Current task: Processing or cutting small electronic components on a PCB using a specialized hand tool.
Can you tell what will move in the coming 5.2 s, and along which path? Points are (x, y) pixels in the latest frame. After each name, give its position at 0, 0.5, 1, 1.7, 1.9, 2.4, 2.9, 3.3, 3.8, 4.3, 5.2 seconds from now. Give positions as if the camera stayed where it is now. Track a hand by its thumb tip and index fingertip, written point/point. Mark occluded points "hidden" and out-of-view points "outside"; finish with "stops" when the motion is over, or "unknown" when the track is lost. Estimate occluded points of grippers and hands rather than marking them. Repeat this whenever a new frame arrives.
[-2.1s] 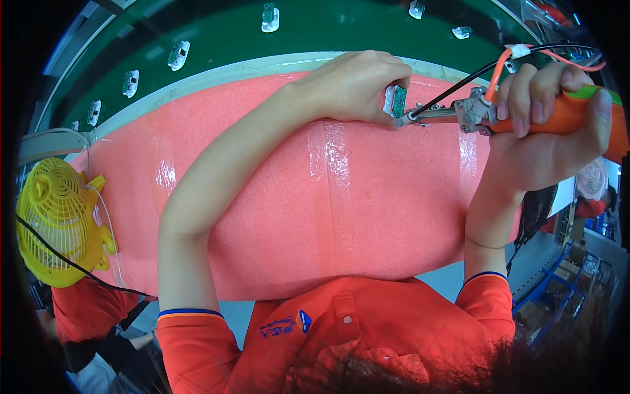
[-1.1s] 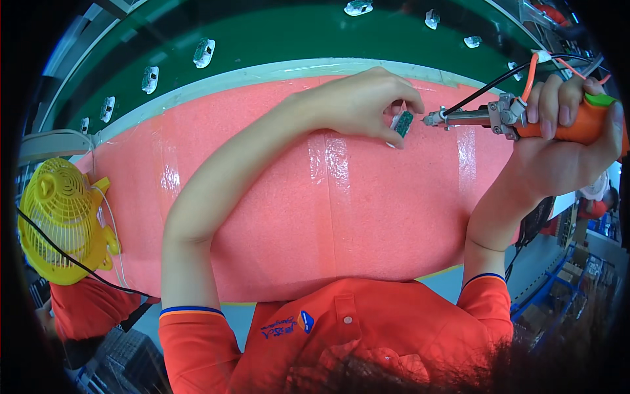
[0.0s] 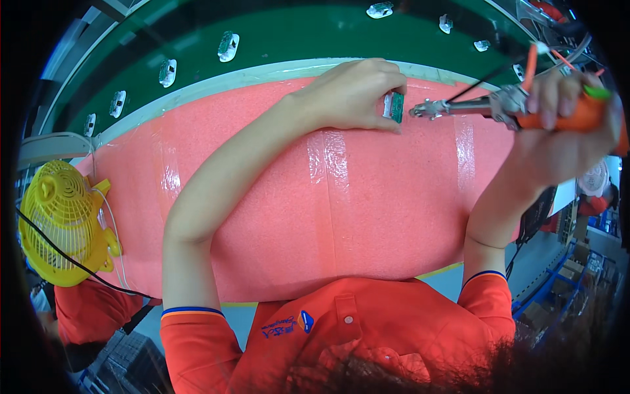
orange electric screwdriver tool: (546, 108) (536, 112) (529, 111) (546, 112) (549, 115) (539, 105) (538, 104) (528, 89) (545, 117) (533, 111) (551, 117)
white module with green circuit board: (395, 106) (392, 109) (393, 109) (331, 4) stops
white module with green circuit board: (228, 46) (228, 46) (228, 46) (271, 38) (326, 47) (398, 126) (397, 127) (400, 128) (394, 107) (393, 107) (358, 22)
white module with green circuit board: (168, 72) (168, 72) (168, 72) (168, 72) (168, 72) (168, 72) (168, 72) (168, 72) (168, 72) (168, 72) (318, 36)
left hand: (392, 130)/(393, 101) (390, 130)/(393, 99) (389, 129)/(393, 100) (268, 39)/(274, 6) (318, 63)/(325, 37) (390, 150)/(396, 118) (391, 151)/(394, 120) (391, 151)/(400, 118) (394, 128)/(388, 100) (394, 127)/(386, 100) (316, 54)/(314, 29)
right hand: (609, 118)/(583, 74) (600, 114)/(561, 74) (597, 112)/(557, 78) (607, 115)/(572, 71) (610, 128)/(579, 81) (598, 101)/(562, 66) (595, 102)/(560, 70) (579, 71)/(542, 52) (611, 126)/(582, 84) (596, 108)/(558, 75) (608, 118)/(577, 81)

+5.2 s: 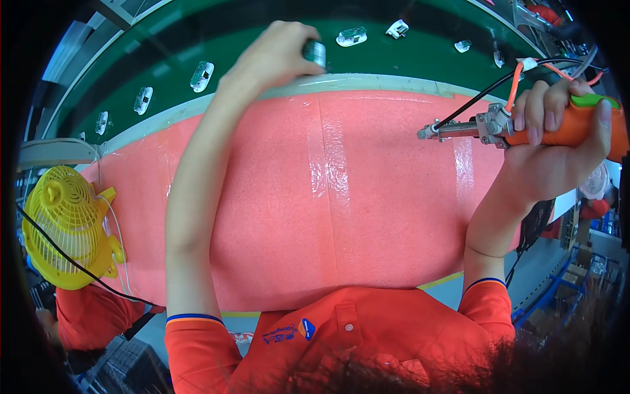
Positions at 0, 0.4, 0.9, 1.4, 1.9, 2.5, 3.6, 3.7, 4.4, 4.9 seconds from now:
orange electric screwdriver tool: (544, 124) (536, 117) (527, 104) (549, 131) (529, 125) (531, 121) (557, 115) (556, 116) (544, 118) (534, 107)
white module with green circuit board: (315, 54) (395, 144) (396, 144) (387, 118) (385, 116) (390, 116) (351, 13) stops
white module with green circuit board: (202, 76) (202, 76) (202, 76) (202, 76) (202, 76) (202, 76) (305, 47) (332, 58) (395, 132) (394, 131)
left hand: (315, 69)/(313, 44) (389, 167)/(405, 132) (386, 163)/(398, 134) (384, 138)/(389, 108) (377, 137)/(389, 108) (385, 144)/(386, 113) (304, 59)/(307, 45) (327, 69)/(332, 55) (381, 136)/(392, 127) (380, 132)/(387, 123)
right hand: (602, 120)/(570, 86) (597, 109)/(559, 77) (573, 82)/(534, 64) (614, 132)/(584, 93) (593, 121)/(554, 88) (576, 101)/(537, 90) (588, 98)/(561, 82) (587, 97)/(560, 82) (586, 101)/(553, 87) (574, 87)/(539, 70)

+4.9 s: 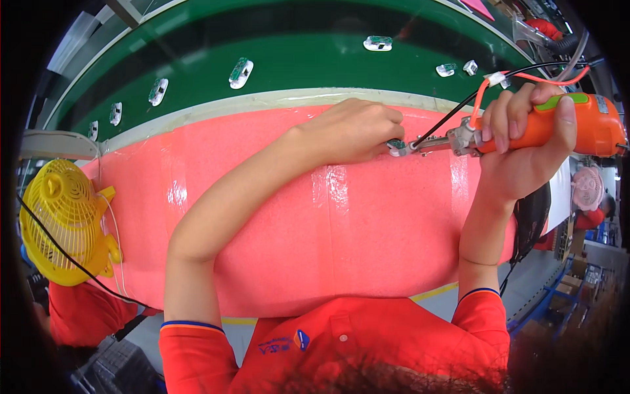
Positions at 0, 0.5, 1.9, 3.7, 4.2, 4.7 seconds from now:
orange electric screwdriver tool: (529, 128) (532, 142) (531, 134) hidden hidden hidden
white module with green circuit board: (397, 147) (389, 139) (438, 70) stops
white module with green circuit board: (240, 72) (240, 72) (287, 71) (385, 135) stops
left hand: (383, 147)/(389, 138) (383, 144)/(395, 126) (307, 71)/(320, 32) (379, 146)/(378, 118) (381, 145)/(382, 120) (392, 153)/(404, 145)
right hand: (567, 108)/(535, 93) (597, 140)/(564, 105) (599, 144)/(576, 113) unknown

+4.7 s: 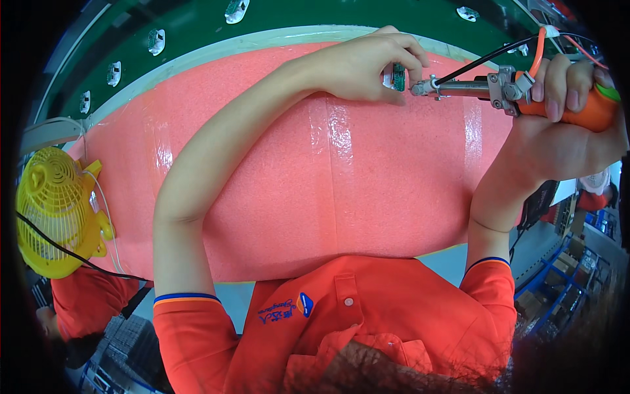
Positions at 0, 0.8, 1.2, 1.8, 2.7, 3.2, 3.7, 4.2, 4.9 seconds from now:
orange electric screwdriver tool: hidden hidden hidden hidden (561, 100) (552, 92) (541, 82) (526, 68) (540, 91)
white module with green circuit board: (395, 77) (392, 72) (395, 75) (395, 80) outside hidden hidden hidden hidden
white module with green circuit board: (236, 10) (236, 10) (236, 10) (236, 10) (350, 55) (403, 92) (402, 94) (401, 93) (396, 73)
left hand: (400, 97)/(414, 89) (400, 88)/(409, 86) (393, 87)/(419, 82) (391, 94)/(404, 81) outside (394, 106)/(409, 74) (392, 111)/(408, 80) (393, 115)/(408, 78) (397, 95)/(395, 60)

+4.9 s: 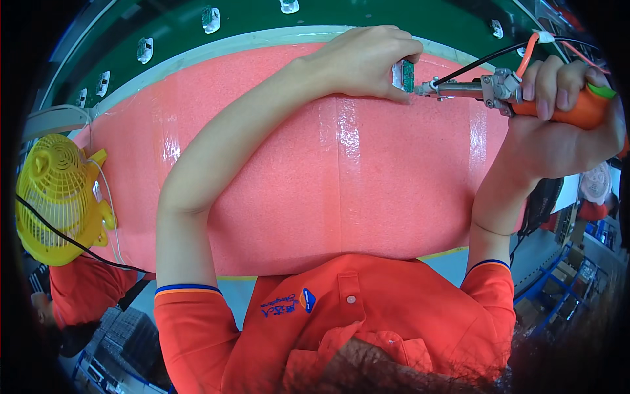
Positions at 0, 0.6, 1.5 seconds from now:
orange electric screwdriver tool: (543, 98) (541, 99) (560, 106)
white module with green circuit board: (405, 76) (403, 75) outside
white module with green circuit board: (289, 4) (289, 4) outside
left hand: (405, 98)/(404, 63) (401, 96)/(404, 64) (348, 7)/outside

